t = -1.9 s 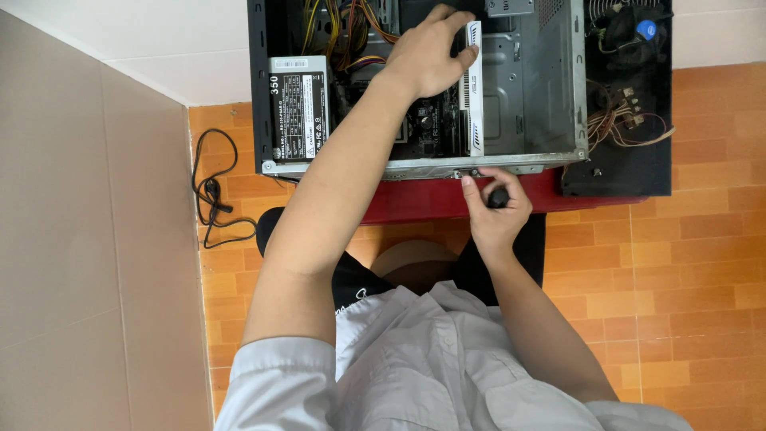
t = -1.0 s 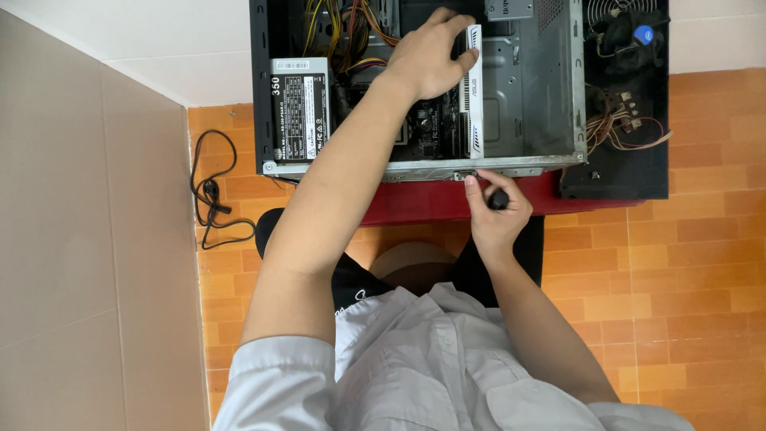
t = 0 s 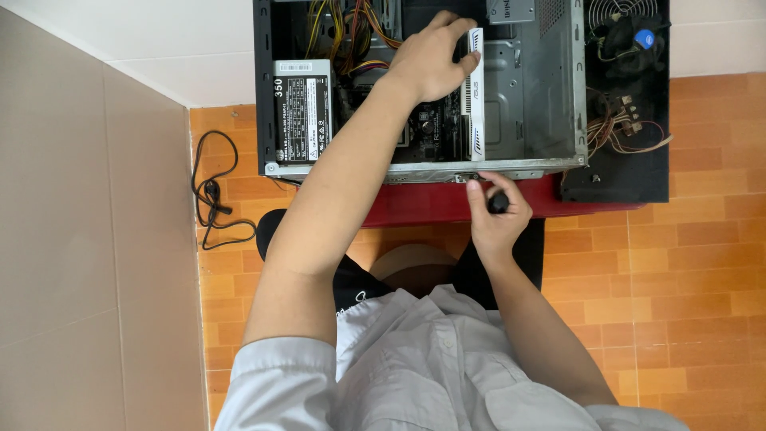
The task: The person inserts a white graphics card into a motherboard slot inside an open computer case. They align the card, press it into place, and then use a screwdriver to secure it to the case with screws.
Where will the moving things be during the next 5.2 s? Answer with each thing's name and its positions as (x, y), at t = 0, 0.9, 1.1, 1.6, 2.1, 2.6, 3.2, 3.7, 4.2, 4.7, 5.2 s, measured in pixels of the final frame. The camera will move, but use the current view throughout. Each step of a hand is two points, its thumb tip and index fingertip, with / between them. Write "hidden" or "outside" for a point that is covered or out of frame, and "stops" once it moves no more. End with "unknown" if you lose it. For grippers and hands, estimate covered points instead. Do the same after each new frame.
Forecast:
black-handled screwdriver: (498, 204) (498, 206) (499, 205) (500, 208) (539, 208) (562, 215) (581, 218) (585, 216) (588, 211) (657, 154) (594, 117)
left hand: (476, 54)/(474, 22) (476, 52)/(473, 20) (477, 53)/(474, 21) (476, 53)/(472, 20) (451, 40)/(450, 24) (397, 80)/(409, 66) (399, 72)/(403, 64) (397, 77)/(403, 67) (386, 74)/(392, 71) (382, 83)/(392, 67) (385, 55)/(370, 23)
right hand: (473, 181)/(478, 175) (471, 184)/(479, 172) (472, 181)/(480, 175) (472, 184)/(485, 173) (525, 196)/(535, 190) (555, 201)/(567, 197) (573, 208)/(603, 200) (578, 203)/(605, 195) (582, 201)/(617, 190) (660, 143)/(719, 122) (589, 119)/(592, 85)

